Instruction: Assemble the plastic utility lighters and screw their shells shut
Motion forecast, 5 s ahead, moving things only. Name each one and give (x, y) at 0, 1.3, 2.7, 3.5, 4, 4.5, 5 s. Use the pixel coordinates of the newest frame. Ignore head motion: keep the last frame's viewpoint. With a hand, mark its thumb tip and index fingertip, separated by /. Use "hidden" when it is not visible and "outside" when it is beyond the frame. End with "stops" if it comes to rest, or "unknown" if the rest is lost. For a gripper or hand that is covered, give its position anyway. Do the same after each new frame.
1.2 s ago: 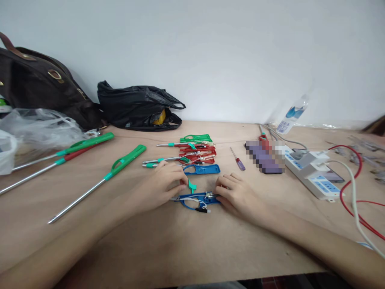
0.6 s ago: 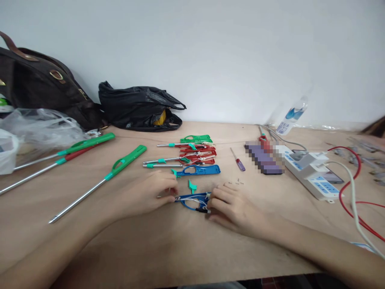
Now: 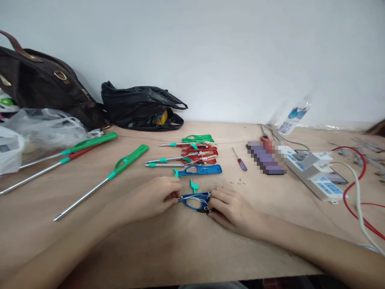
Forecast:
green plastic trigger: (194, 185) (194, 185) (196, 195) (197, 202) (195, 203) (199, 202) (196, 196)
left hand: (175, 195)/(173, 203) (174, 197)/(173, 204) (196, 196)/(188, 202) (195, 195)/(187, 203) (193, 203)/(193, 206) (192, 195)/(197, 200) (194, 191)/(193, 194)
right hand: (210, 210)/(211, 213) (213, 200)/(214, 205) (213, 196)/(214, 201) stops

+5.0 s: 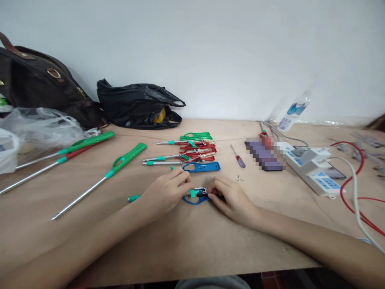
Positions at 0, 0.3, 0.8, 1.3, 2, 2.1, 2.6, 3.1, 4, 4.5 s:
left hand: (191, 188)/(191, 192) (193, 190)/(192, 193) (193, 191)/(198, 193) (194, 190)/(197, 193) stops

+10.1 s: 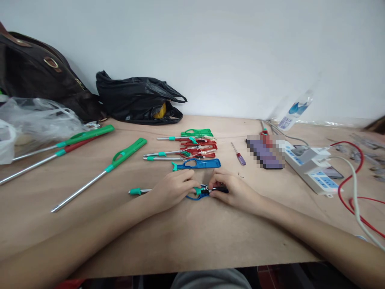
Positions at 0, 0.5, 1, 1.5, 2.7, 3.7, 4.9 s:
left hand: (198, 188)/(197, 189) (197, 186)/(196, 189) (196, 185)/(196, 189) (197, 186)/(197, 190) (192, 187)/(197, 191) (187, 184)/(187, 191) (186, 181)/(186, 189)
right hand: (212, 192)/(212, 192) (208, 192)/(210, 191) (208, 189)/(208, 191) (205, 197)/(211, 196) (207, 197)/(211, 203) (205, 197)/(202, 193) (203, 193)/(202, 191)

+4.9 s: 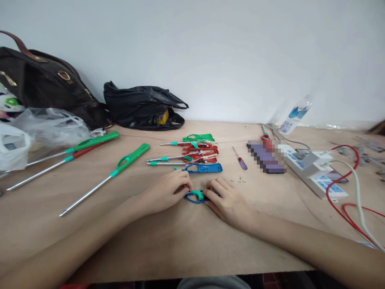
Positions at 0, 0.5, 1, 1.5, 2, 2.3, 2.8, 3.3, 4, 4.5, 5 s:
blue lighter shell half: (205, 168) (205, 168) (204, 167) (207, 170) (210, 173) (210, 171) (207, 187) (205, 190) stops
left hand: (189, 186)/(189, 194) (183, 186)/(183, 190) (181, 187)/(180, 194) (181, 186)/(180, 194) (184, 187)/(182, 192) (186, 188)/(183, 191) (179, 189)/(188, 181) (179, 189)/(184, 191) stops
right hand: (206, 197)/(205, 195) (205, 199)/(205, 194) (217, 168)/(213, 164) (226, 170)/(221, 171) (221, 177)/(220, 176) (221, 177)/(223, 177) (217, 188)/(217, 184) (214, 194)/(216, 187) (215, 196)/(221, 191) stops

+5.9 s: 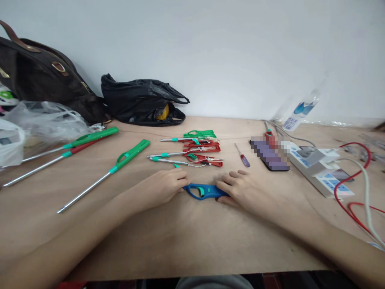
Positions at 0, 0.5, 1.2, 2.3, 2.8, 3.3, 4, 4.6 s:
blue lighter body with metal nozzle: (202, 193) (203, 194) (202, 184) (206, 198) (210, 183) (213, 180) (207, 196) (205, 181)
blue lighter shell half: (208, 190) (208, 192) (206, 182) (207, 196) (211, 182) (214, 179) (208, 194) (208, 179)
left hand: (182, 186)/(189, 188) (185, 189)/(186, 191) (186, 179)/(186, 184) (202, 193)/(197, 197) (178, 182)/(181, 174) (175, 177)/(180, 164) (198, 191)/(193, 196) (187, 174)/(189, 177)
right hand: (219, 198)/(217, 188) (220, 198)/(220, 190) (221, 188)/(220, 186) (205, 200)/(208, 200) (209, 187)/(215, 188) (212, 183)/(218, 185) (214, 193)/(213, 199) (208, 188)/(213, 181)

